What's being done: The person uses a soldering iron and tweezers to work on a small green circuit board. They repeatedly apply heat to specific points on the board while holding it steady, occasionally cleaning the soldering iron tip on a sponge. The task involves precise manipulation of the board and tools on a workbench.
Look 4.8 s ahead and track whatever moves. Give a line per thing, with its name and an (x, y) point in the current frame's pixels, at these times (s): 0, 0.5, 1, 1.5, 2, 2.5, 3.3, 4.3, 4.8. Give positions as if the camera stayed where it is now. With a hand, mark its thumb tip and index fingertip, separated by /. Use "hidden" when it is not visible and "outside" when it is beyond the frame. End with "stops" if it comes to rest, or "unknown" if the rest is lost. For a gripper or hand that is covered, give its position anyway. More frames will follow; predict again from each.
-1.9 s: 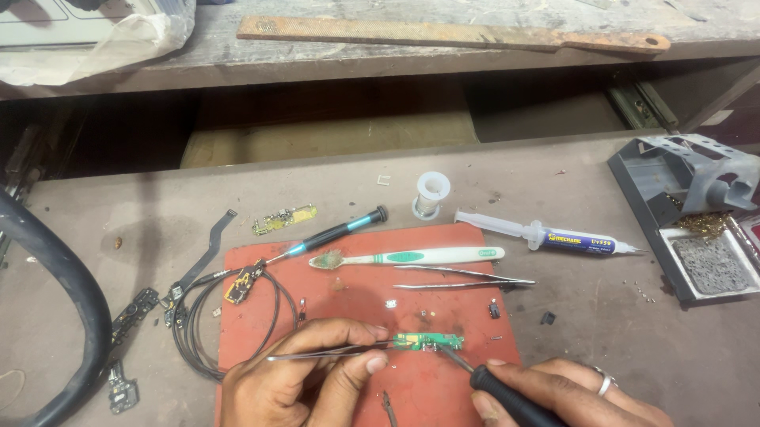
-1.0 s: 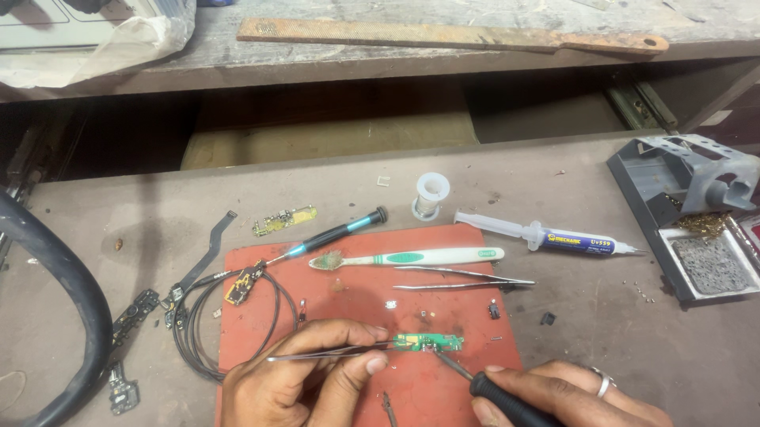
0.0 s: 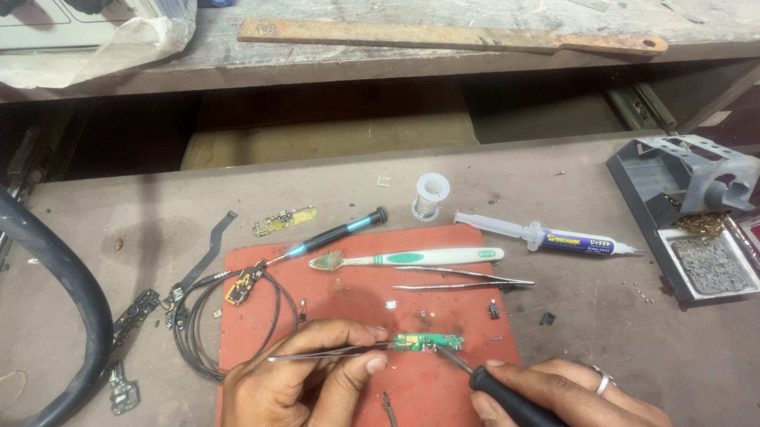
right hand: (480, 392)/(501, 367) (481, 393)/(501, 370) (482, 389)/(501, 367) (480, 392)/(499, 366) (482, 393)/(499, 368) (482, 389)/(501, 366) (489, 398)/(504, 361) (499, 420)/(498, 374) (484, 408)/(496, 372)

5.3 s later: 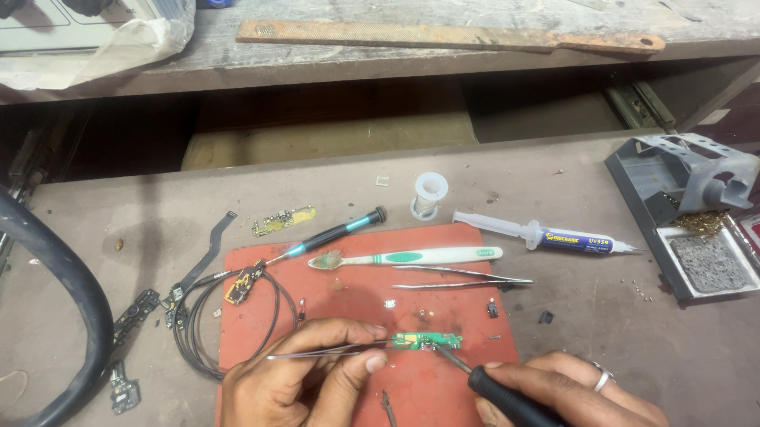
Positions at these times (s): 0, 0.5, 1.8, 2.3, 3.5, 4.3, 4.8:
soldering iron with black and blue handle: (509, 403) (511, 402) (521, 402) stops
right hand: (483, 403)/(495, 371) (483, 402)/(497, 370) (496, 396)/(513, 366) (483, 384)/(502, 360) stops

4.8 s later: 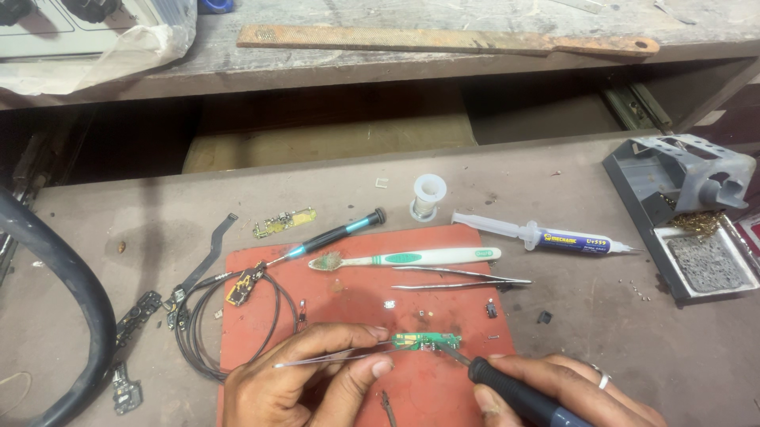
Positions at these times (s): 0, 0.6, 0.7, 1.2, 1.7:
soldering iron with black and blue handle: (521, 396) (554, 385) (567, 386) (600, 383) (573, 351)
thin metal tweezers: (336, 356) (331, 354) (328, 354) (327, 353) (353, 379)
left hand: (382, 361)/(370, 339) (379, 358)/(366, 335) (378, 357)/(364, 334) (373, 356)/(360, 332) (410, 362)/(389, 342)
right hand: (481, 383)/(502, 360) (517, 375)/(535, 353) (530, 374)/(548, 354) (611, 392)/(590, 361) (574, 361)/(572, 331)

